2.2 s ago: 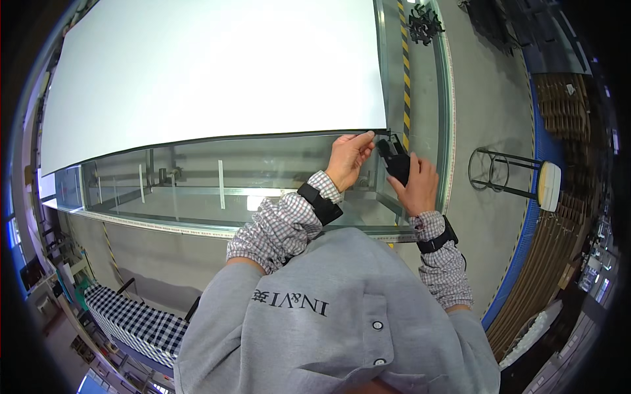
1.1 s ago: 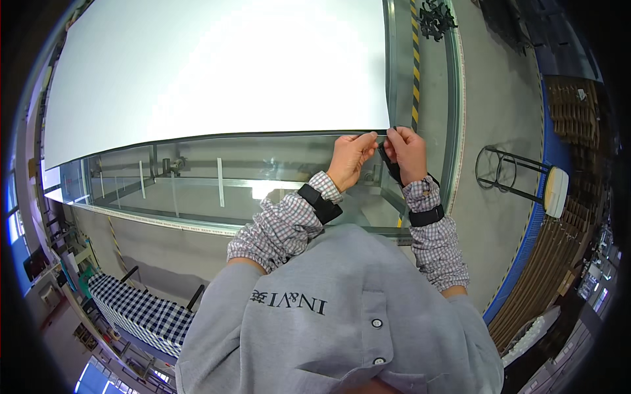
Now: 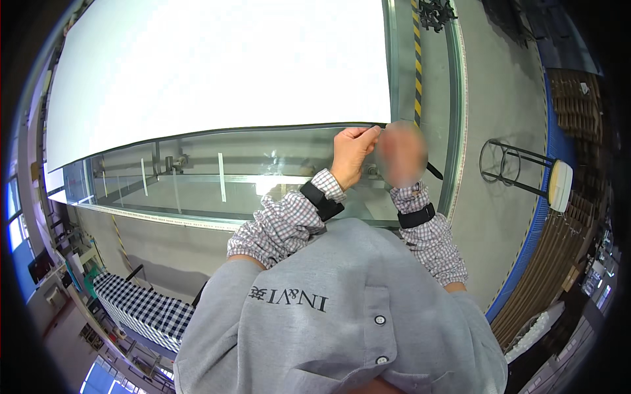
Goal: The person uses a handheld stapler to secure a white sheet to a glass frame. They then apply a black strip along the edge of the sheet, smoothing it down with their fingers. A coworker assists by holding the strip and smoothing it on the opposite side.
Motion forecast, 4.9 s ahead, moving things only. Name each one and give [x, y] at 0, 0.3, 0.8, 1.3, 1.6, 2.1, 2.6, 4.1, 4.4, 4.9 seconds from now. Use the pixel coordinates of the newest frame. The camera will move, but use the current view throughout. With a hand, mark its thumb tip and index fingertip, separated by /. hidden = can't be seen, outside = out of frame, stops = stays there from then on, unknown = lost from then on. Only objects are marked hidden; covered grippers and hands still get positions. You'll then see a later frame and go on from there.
black handheld stapler: [430, 168] [430, 168] [430, 168] [407, 174] [391, 177] [392, 162] [392, 162] [385, 160] stops
large white sheet with black edging: [223, 61] [223, 60] [227, 58] [223, 53] [221, 63] [214, 76] stops
right hand: [390, 126]/[386, 134] [388, 125]/[384, 131] [391, 126]/[387, 130] [400, 189]/[408, 165] [379, 201]/[385, 180] [377, 182]/[384, 162] [381, 184]/[385, 164] [375, 177]/[379, 165] stops

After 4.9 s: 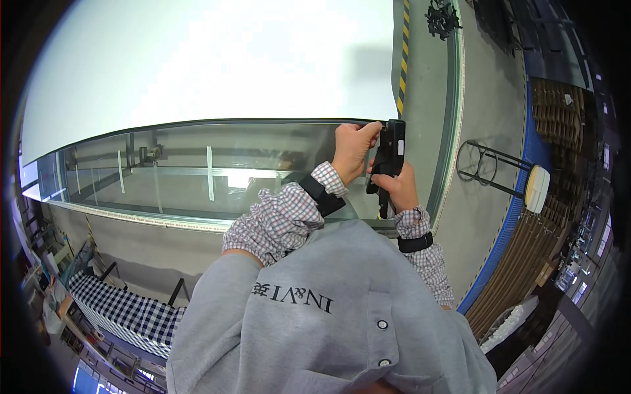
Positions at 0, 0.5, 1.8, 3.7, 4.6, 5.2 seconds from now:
black handheld stapler: [390, 162] [391, 162] [381, 171] [246, 134] [167, 134] [139, 135]
large white sheet with black edging: [212, 57] [212, 59] [204, 52] [160, 34] [111, 45] [103, 59]
left hand: [381, 126]/[379, 133] [379, 129]/[378, 137] [324, 112]/[325, 126] [232, 92]/[231, 101] [131, 94]/[130, 100] [137, 103]/[137, 110]
right hand: [376, 178]/[378, 161] [378, 179]/[377, 163] [367, 182]/[367, 173] [227, 151]/[237, 141] [156, 151]/[166, 144] [132, 149]/[137, 144]

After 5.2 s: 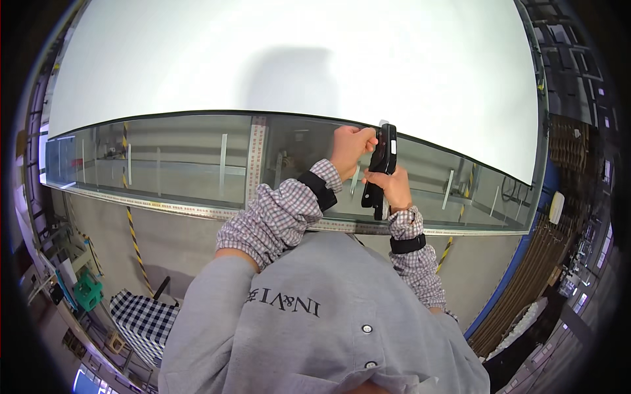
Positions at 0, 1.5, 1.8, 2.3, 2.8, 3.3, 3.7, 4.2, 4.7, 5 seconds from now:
black handheld stapler: [383, 164] [286, 146] [219, 145] [194, 140] [172, 142] [117, 141] [122, 143] [96, 149] [80, 145] [81, 145]
large white sheet with black edging: [306, 57] [243, 48] [215, 43] [206, 50] [184, 43] [164, 49] [165, 47] [140, 42] [127, 49] [130, 42]
left hand: [373, 132]/[373, 139] [244, 107]/[244, 113] [171, 106]/[170, 111] [187, 107]/[186, 116] [132, 111]/[133, 116] [116, 116]/[116, 123] [119, 115]/[119, 122] [78, 117]/[79, 122] [80, 123]/[80, 128] [83, 124]/[84, 129]
right hand: [370, 174]/[372, 171] [271, 148]/[273, 151] [203, 156]/[211, 154] [179, 148]/[185, 147] [157, 147]/[164, 149] [107, 149]/[113, 148] [113, 148]/[118, 150] [86, 157]/[94, 155] [74, 150]/[78, 150] [75, 151]/[79, 153]

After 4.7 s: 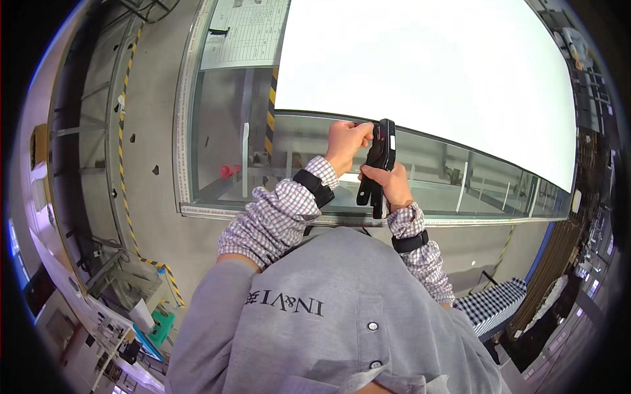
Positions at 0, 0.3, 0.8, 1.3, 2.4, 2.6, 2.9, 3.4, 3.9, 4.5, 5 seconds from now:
black handheld stapler: [381, 162] [382, 163] [380, 170] [389, 175] stops
large white sheet with black edging: [434, 67] [436, 60] [432, 27] [432, 27] [432, 27] [432, 27] [432, 27] [456, 44] [449, 48] [443, 48] [440, 53]
small black T-shaped clip: [219, 32] [219, 32] [219, 32] [226, 31] [318, 127] [284, 138] [217, 109] [237, 110] [274, 100] [267, 106] [283, 109]
left hand: [371, 127]/[369, 134] [376, 130]/[375, 137] [320, 111]/[320, 115] [239, 38]/[232, 38] [303, 124]/[316, 121] [283, 130]/[294, 126] [228, 112]/[237, 106] [245, 105]/[251, 106] [279, 100]/[284, 102] [268, 106]/[274, 108] [284, 111]/[285, 112]
right hand: [367, 168]/[366, 167] [369, 170]/[372, 173] [373, 187]/[392, 160] [384, 186]/[406, 164] [320, 124]/[317, 114] [317, 122]/[312, 117] [312, 125]/[309, 128] [325, 99]/[322, 101] [320, 105]/[316, 108] [318, 108]/[315, 111] [316, 112]/[311, 115]

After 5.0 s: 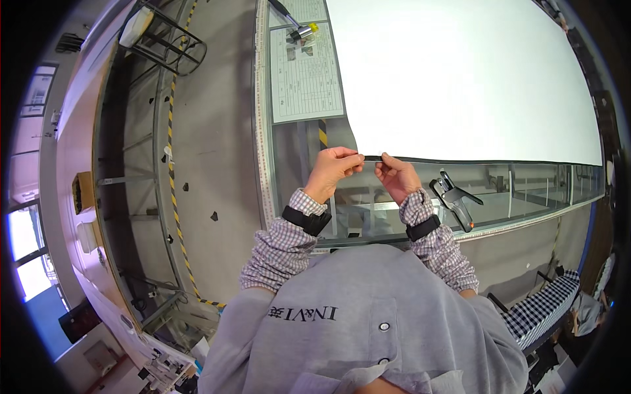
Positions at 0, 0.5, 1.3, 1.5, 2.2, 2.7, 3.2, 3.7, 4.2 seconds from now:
black handheld stapler: [454, 198] [454, 198] [454, 198] [454, 198] [438, 204] [375, 197] [375, 193] [374, 192] [373, 188]
large white sheet with black edging: [468, 75] [454, 86] [443, 86] [447, 89] [445, 92] [415, 76] [398, 70] stops
small black T-shaped clip: [370, 158] [366, 162] [366, 165] [366, 165] [363, 156] [362, 155] [362, 154] stops
left hand: [360, 156]/[361, 157] [360, 162]/[359, 161] [363, 166]/[362, 170] [365, 167]/[364, 171] [357, 158]/[355, 161] [358, 158]/[356, 161] [358, 158]/[356, 160] [358, 156]/[356, 159] [358, 152]/[356, 155]
right hand: [386, 153]/[381, 156] [376, 159]/[372, 161] [374, 163]/[373, 164] [375, 163]/[373, 164] [439, 221]/[437, 205] [362, 220]/[366, 205] [361, 214]/[364, 203] [362, 213]/[364, 202] [362, 206]/[366, 204]

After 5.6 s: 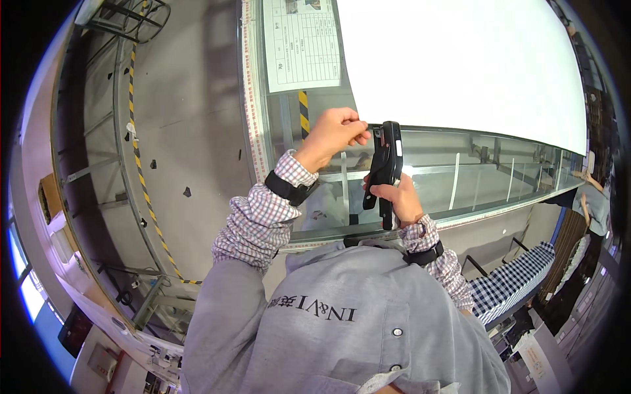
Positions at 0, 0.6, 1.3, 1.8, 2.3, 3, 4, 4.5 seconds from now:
black handheld stapler: [386, 168] [380, 164] [382, 159] [378, 158] [380, 161] [383, 155] [395, 167] [371, 176]
large white sheet with black edging: [469, 57] [469, 54] [474, 47] [470, 50] [465, 49] [465, 47] [468, 48] [527, 34]
small black T-shaped clip: [373, 125] [365, 117] [367, 112] [363, 119] [365, 122] [369, 116] [365, 108] [477, 34]
left hand: [364, 122]/[366, 126] [358, 111]/[359, 113] [363, 104]/[363, 110] [361, 108]/[356, 100] [363, 110]/[356, 99] [367, 104]/[360, 95] [363, 96]/[362, 93] [428, 44]/[431, 41]
right hand: [375, 190]/[373, 181] [368, 186]/[367, 177] [368, 182]/[365, 170] [366, 183]/[363, 172] [368, 186]/[369, 175] [372, 181]/[369, 171] [381, 186]/[382, 172] [372, 198]/[389, 161]

